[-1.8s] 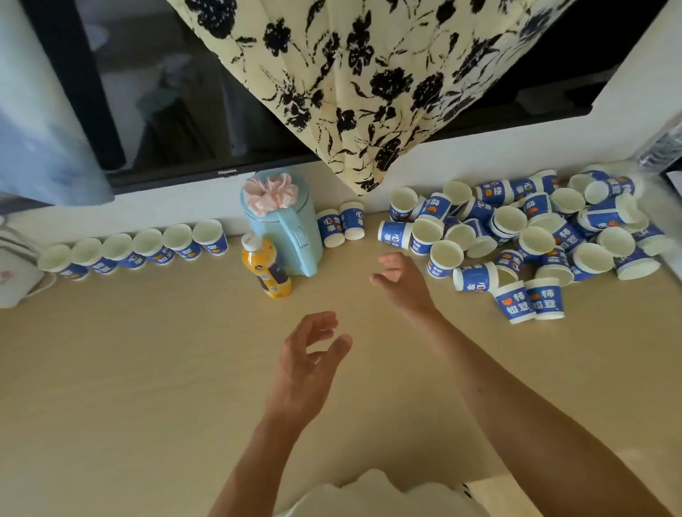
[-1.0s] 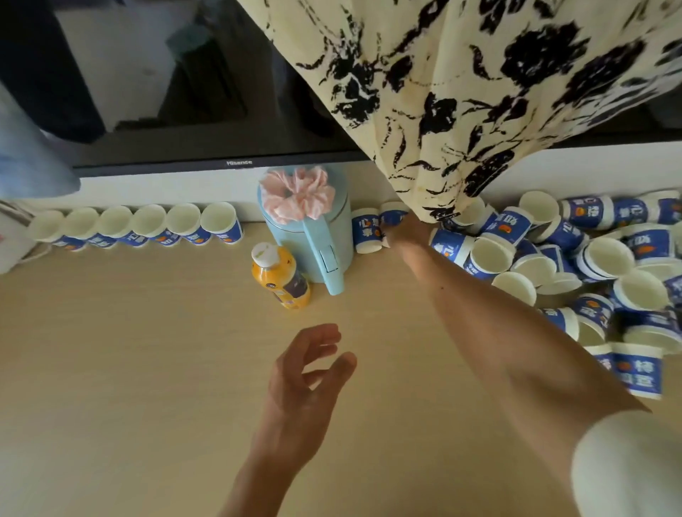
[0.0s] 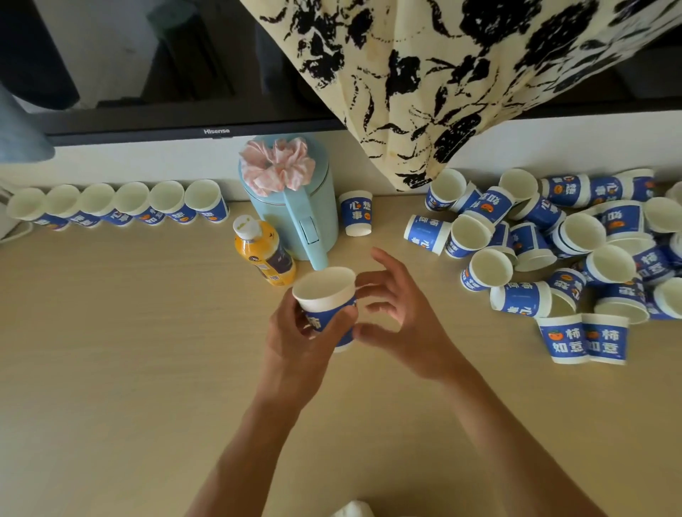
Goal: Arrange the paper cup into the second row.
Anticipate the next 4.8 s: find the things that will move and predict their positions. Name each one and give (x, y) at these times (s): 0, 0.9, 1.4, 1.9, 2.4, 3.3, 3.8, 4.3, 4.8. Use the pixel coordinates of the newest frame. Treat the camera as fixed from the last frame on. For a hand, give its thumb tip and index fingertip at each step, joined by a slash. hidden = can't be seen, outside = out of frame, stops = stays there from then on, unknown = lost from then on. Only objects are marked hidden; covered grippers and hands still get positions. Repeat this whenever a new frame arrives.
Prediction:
blue and white paper cup: (327, 306) (256, 330) (170, 371) outside outside outside outside outside (38, 251)
blue and white paper cup: (356, 212) (371, 211) (343, 324) (85, 362) outside (32, 239) stops
left hand: (351, 313)/(334, 289) (284, 340)/(269, 309) (211, 376)/(200, 334) outside outside outside outside outside outside
right hand: (350, 330)/(369, 256) (354, 216)/(380, 203) (317, 348)/(350, 305) (80, 395)/(109, 333) (1, 317)/(13, 279) (36, 258)/(54, 229) (53, 268)/(71, 236) outside/(2, 263) (32, 268)/(55, 240)

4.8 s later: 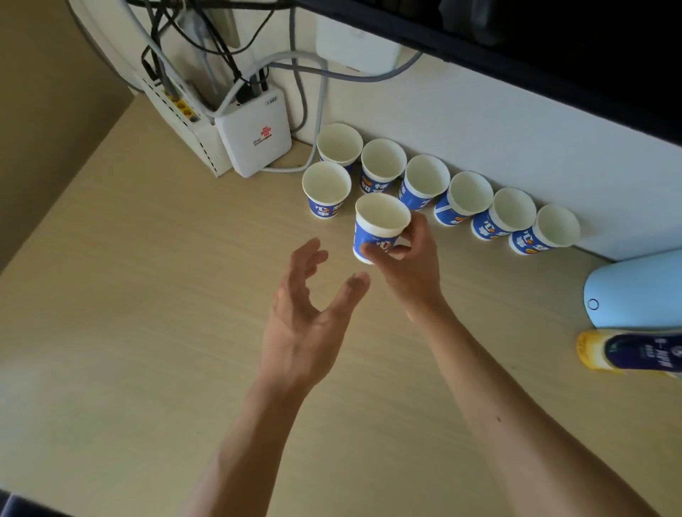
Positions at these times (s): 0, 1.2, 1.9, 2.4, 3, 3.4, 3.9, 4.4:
blue and white paper cup: (379, 226) (370, 206) stops
left hand: (363, 278)/(325, 234) (352, 310)/(335, 279) outside/(675, 465) outside outside outside outside outside
right hand: (363, 244)/(387, 214) (367, 262)/(397, 229) (648, 466)/(667, 428) outside outside outside outside outside

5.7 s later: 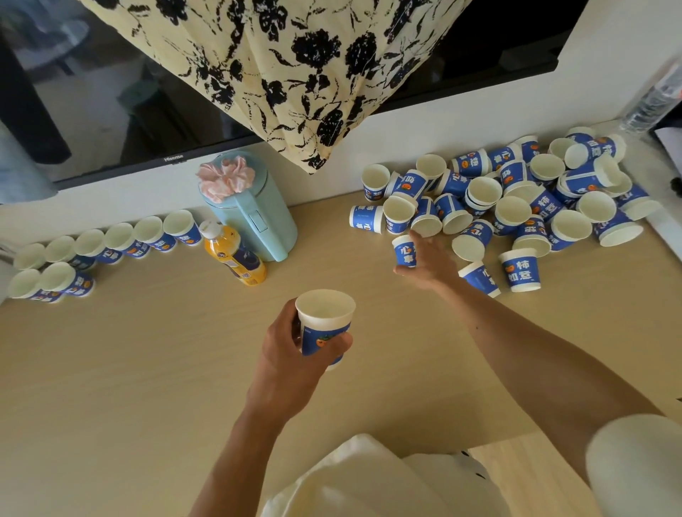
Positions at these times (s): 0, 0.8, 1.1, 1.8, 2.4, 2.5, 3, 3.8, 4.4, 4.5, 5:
blue and white paper cup: (324, 324) (223, 349) (124, 378) outside outside outside (10, 324) (67, 305) (122, 267) (125, 265) (127, 265)
blue and white paper cup: (407, 252) (327, 297) (241, 320) (113, 287) (110, 273) (111, 272) (107, 269) (98, 271) stops
left hand: (345, 339)/(329, 308) (247, 363)/(220, 331) (150, 387)/(126, 360) (23, 365)/outside (9, 333)/outside (11, 333)/outside (23, 327)/(10, 316) (61, 314)/(47, 295) (45, 330)/(47, 317) (44, 333)/(46, 321) (48, 338)/(47, 327)
right hand: (394, 269)/(411, 232) (313, 321)/(318, 281) (217, 349)/(225, 305) (93, 308)/(107, 280) (99, 292)/(115, 265) (99, 291)/(117, 264) (99, 288)/(124, 264) (66, 321)/(84, 301) (111, 284)/(128, 260) (117, 285)/(132, 259) (120, 285)/(141, 259)

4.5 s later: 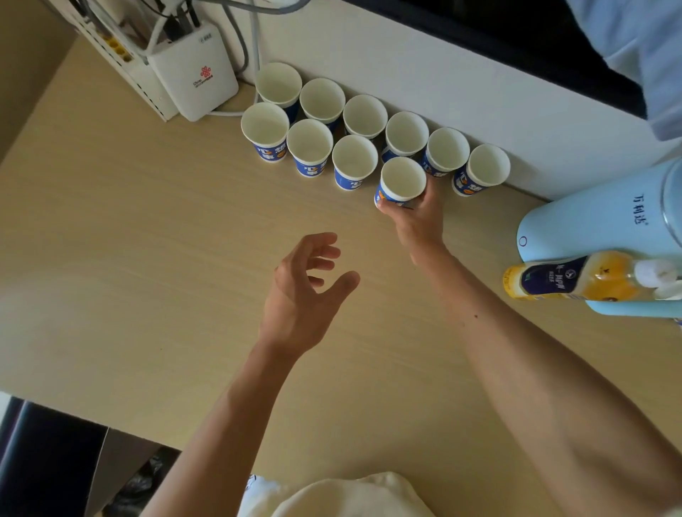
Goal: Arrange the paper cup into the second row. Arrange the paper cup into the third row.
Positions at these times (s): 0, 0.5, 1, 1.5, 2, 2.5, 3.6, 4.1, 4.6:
left hand: (356, 271)/(337, 237) (347, 273)/(329, 242) (391, 282)/(377, 250) (560, 369)/(564, 338) outside outside outside outside outside
right hand: (377, 202)/(403, 176) (373, 202)/(402, 175) (401, 245)/(432, 222) (588, 361)/(614, 345) outside outside outside outside outside

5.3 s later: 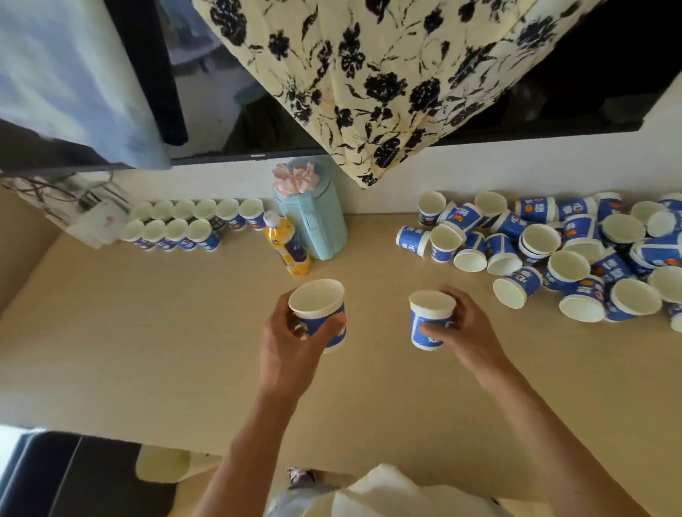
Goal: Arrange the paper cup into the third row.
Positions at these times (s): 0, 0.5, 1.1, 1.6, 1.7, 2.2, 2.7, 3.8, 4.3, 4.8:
blue and white paper cup: (319, 312) (167, 300) (126, 271) (133, 271) (133, 269) (135, 265) (156, 251) (248, 235) stops
blue and white paper cup: (430, 319) (245, 300) (213, 243) (225, 236) stops
left hand: (342, 322)/(318, 291) (181, 308)/(175, 285) (136, 279)/(134, 261) (144, 281)/(138, 262) (145, 280)/(139, 260) (147, 276)/(144, 257) (164, 263)/(163, 245) (155, 267)/(164, 260) (148, 267)/(159, 261) (158, 266)/(167, 257)
right hand: (423, 329)/(435, 292) (234, 319)/(251, 283) (205, 257)/(220, 236) (214, 249)/(233, 230) (218, 249)/(234, 229) (226, 248)/(241, 230) (178, 282)/(187, 255) (243, 248)/(256, 232) (244, 247)/(258, 231) (224, 275)/(245, 257)

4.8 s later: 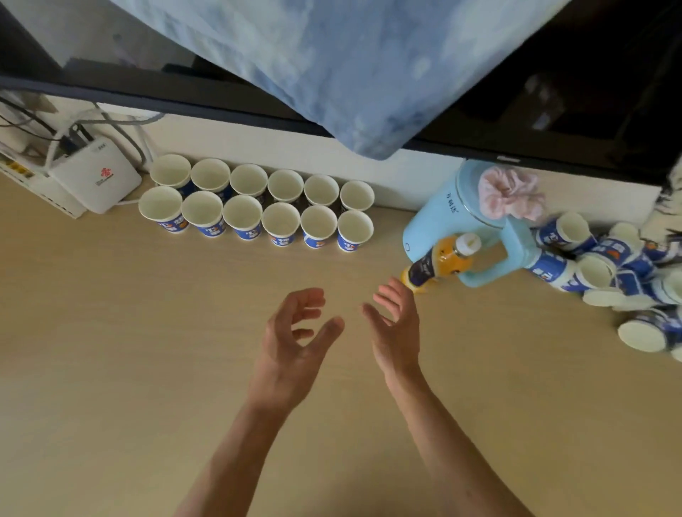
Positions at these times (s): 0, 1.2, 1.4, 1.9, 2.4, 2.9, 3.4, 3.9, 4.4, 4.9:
blue and white paper cup: (650, 330) (650, 330) (650, 330) (656, 330) outside (680, 376) (668, 370) (669, 354) (656, 375) (461, 382)
blue and white paper cup: (613, 252) (613, 252) (613, 252) (613, 252) (613, 252) (613, 252) (607, 250) (628, 247) (675, 333) (534, 363)
left hand: (342, 319)/(328, 294) outside outside outside outside outside outside outside outside/(681, 364) (519, 420)/(453, 359)
right hand: (364, 305)/(387, 279) (678, 374)/outside (634, 370)/(651, 347) (647, 362)/outside outside (656, 320)/(656, 302) (611, 260)/(593, 243) (641, 262)/(635, 230) (660, 351)/(680, 316) (525, 394)/(534, 340)

